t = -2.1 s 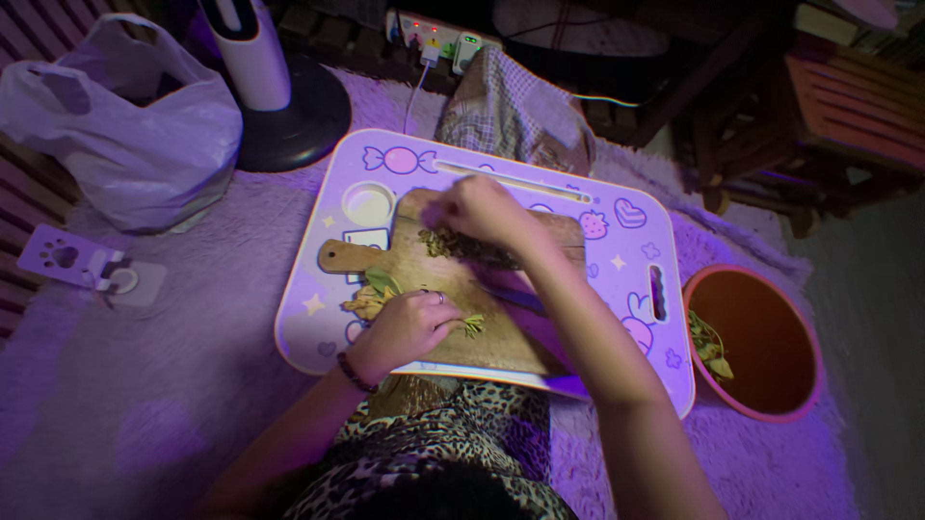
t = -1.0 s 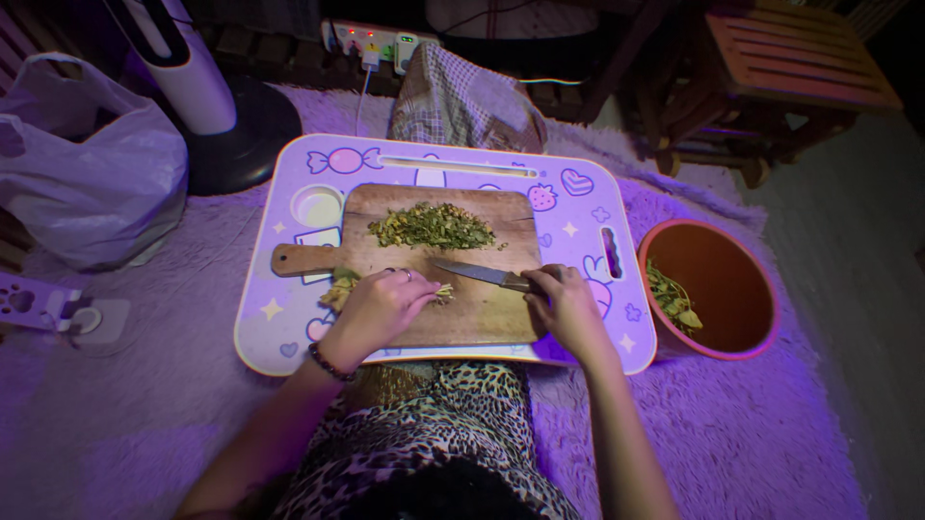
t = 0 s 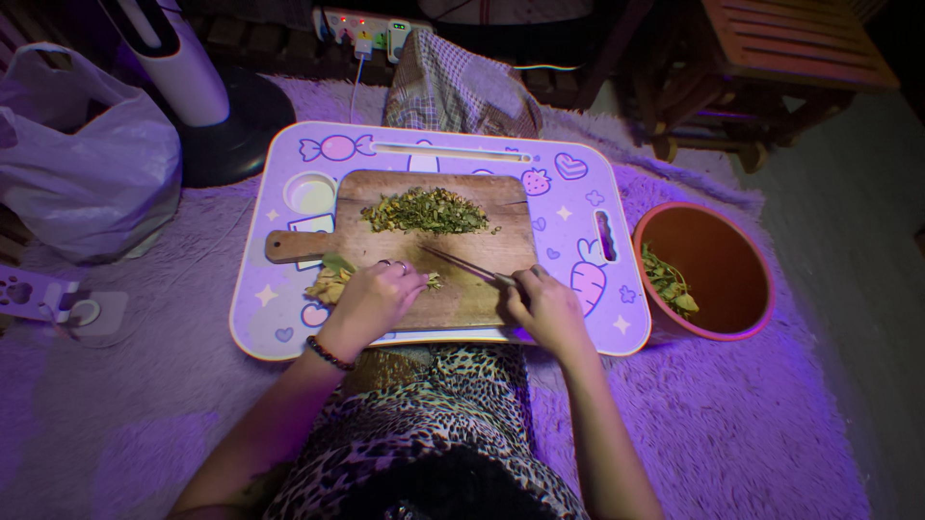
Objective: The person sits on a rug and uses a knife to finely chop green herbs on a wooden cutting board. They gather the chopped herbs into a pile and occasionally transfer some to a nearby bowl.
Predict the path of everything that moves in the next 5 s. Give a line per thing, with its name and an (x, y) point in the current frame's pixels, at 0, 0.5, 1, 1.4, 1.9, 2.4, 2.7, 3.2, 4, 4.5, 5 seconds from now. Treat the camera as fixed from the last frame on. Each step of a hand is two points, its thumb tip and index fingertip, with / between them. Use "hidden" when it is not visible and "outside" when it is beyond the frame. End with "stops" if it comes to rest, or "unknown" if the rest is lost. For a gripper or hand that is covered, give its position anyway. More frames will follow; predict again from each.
kitchen knife: (483, 272) (483, 274) (486, 276) (484, 278) (487, 286) (491, 286) (485, 290) (480, 295) (482, 298) (476, 291) (468, 294)
bunch of leafy herb sprigs: (344, 283) (351, 277) (366, 271) stops
left hand: (421, 292)/(423, 283) (426, 293)/(428, 285) (438, 290)/(440, 284) (443, 288)/(444, 281) (441, 283)/(440, 278) (446, 282)/(447, 275) (442, 286)/(442, 280) stops
right hand: (511, 291)/(517, 283) (511, 296)/(519, 289) (513, 296)/(522, 290) (511, 303)/(511, 286) (514, 316)/(514, 293) (516, 315)/(517, 293) (510, 321)/(511, 300) (498, 327)/(503, 307) (502, 326)/(504, 306) (503, 338)/(499, 293) (498, 349)/(490, 302)

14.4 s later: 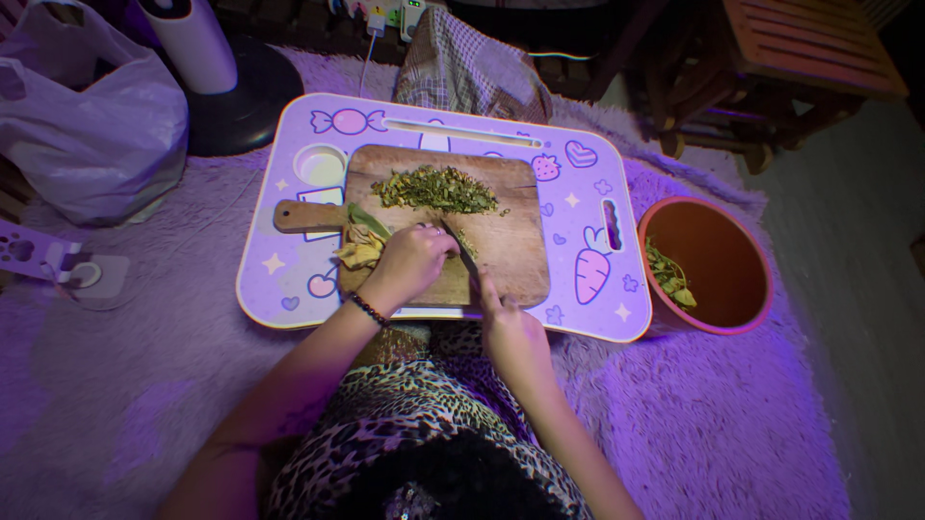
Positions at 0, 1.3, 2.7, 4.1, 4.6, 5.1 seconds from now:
right hand: (494, 313)/(490, 269) (501, 326)/(500, 285) (495, 321)/(494, 280) (499, 321)/(499, 282) stops

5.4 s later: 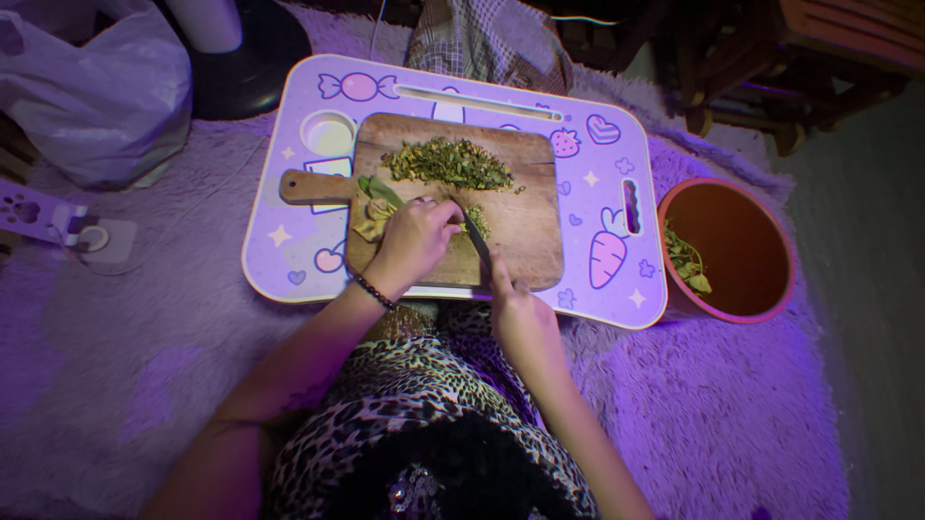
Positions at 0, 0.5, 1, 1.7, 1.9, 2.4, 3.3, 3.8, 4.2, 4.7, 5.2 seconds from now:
left hand: (457, 228)/(456, 219) (460, 232)/(465, 210) (460, 231)/(460, 217) (460, 228)/(457, 220) (459, 231)/(456, 221) (450, 227)/(460, 208) (448, 225)/(457, 206) (447, 225)/(455, 207) (447, 224)/(455, 206) (453, 227)/(461, 198) (444, 230)/(456, 193)
right hand: (503, 296)/(501, 251) (517, 302)/(520, 265) (499, 300)/(500, 251) (507, 312)/(505, 268) (499, 311)/(496, 256) (505, 304)/(507, 261) (503, 305)/(506, 262) stops

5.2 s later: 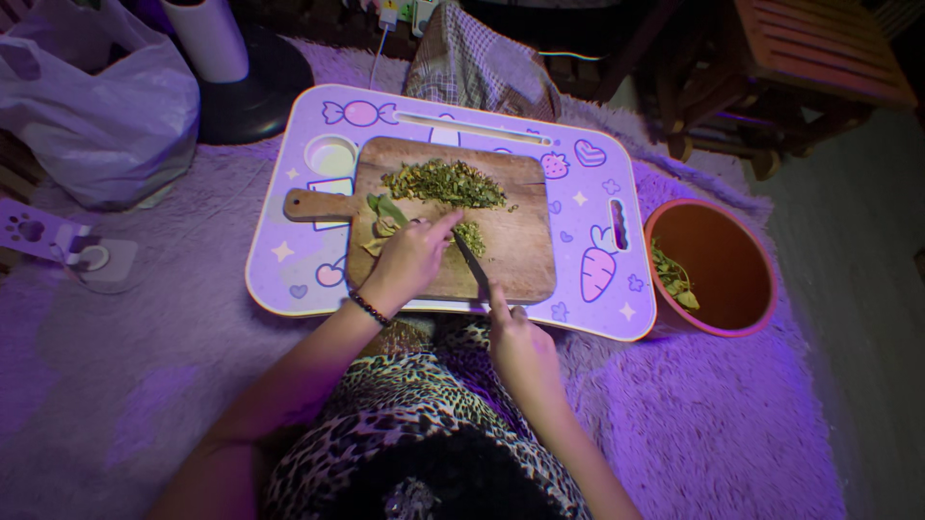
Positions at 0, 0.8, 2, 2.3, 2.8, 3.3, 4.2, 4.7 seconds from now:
left hand: (445, 247)/(458, 213) (448, 246)/(456, 219) (455, 248)/(460, 229) (445, 249)/(458, 233) (454, 249)/(463, 217) (452, 248)/(460, 223) (448, 245)/(451, 245) (445, 240)/(448, 239)

